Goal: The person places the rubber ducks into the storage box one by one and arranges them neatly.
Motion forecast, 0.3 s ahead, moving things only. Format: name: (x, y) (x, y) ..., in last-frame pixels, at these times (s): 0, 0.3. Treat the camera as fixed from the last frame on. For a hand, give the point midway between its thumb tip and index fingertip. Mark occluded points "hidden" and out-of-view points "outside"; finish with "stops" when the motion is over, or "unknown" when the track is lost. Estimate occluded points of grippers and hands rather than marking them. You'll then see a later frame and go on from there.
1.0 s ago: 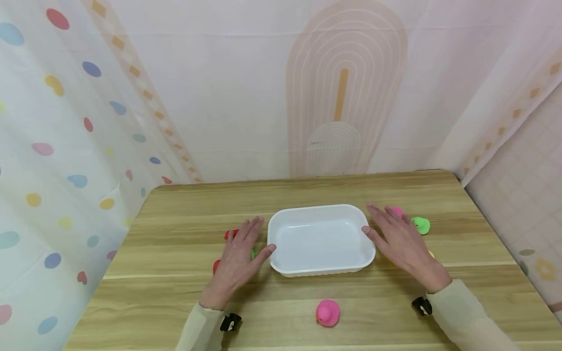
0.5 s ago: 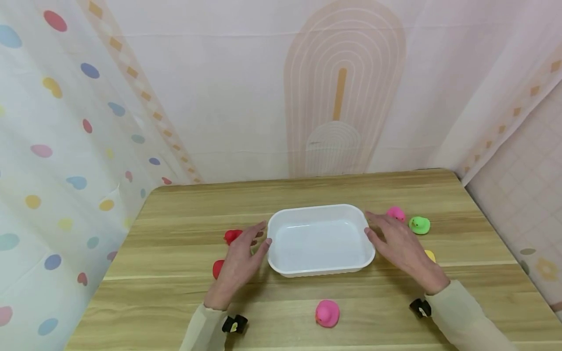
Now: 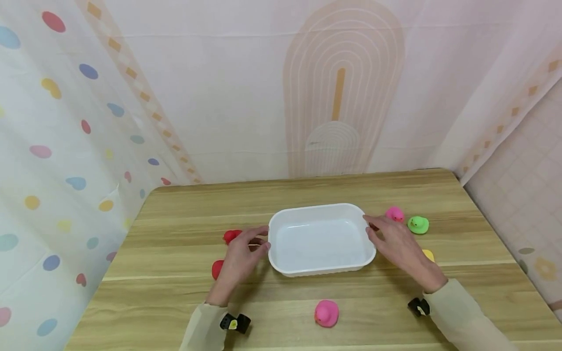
right hand: (352, 222) (367, 214)

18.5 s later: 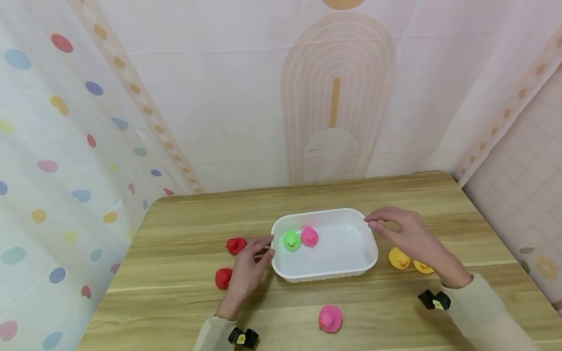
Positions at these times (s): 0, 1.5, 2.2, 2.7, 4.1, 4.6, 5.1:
yellow rubber duck: (400, 258) (400, 258) (400, 258) (400, 258) (397, 244) (386, 237) (368, 233)
right hand: (353, 223) (386, 244) (384, 253) (383, 255) (385, 239) (373, 232) (356, 230)

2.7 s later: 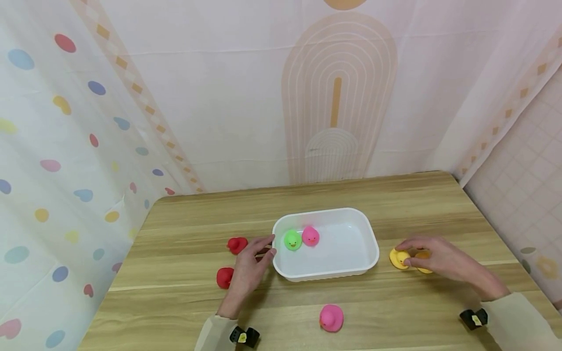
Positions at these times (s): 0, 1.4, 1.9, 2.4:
yellow rubber duck: (400, 257) (398, 243) (387, 236) (369, 232)
right hand: (384, 255) (385, 238) (374, 231) (357, 229)

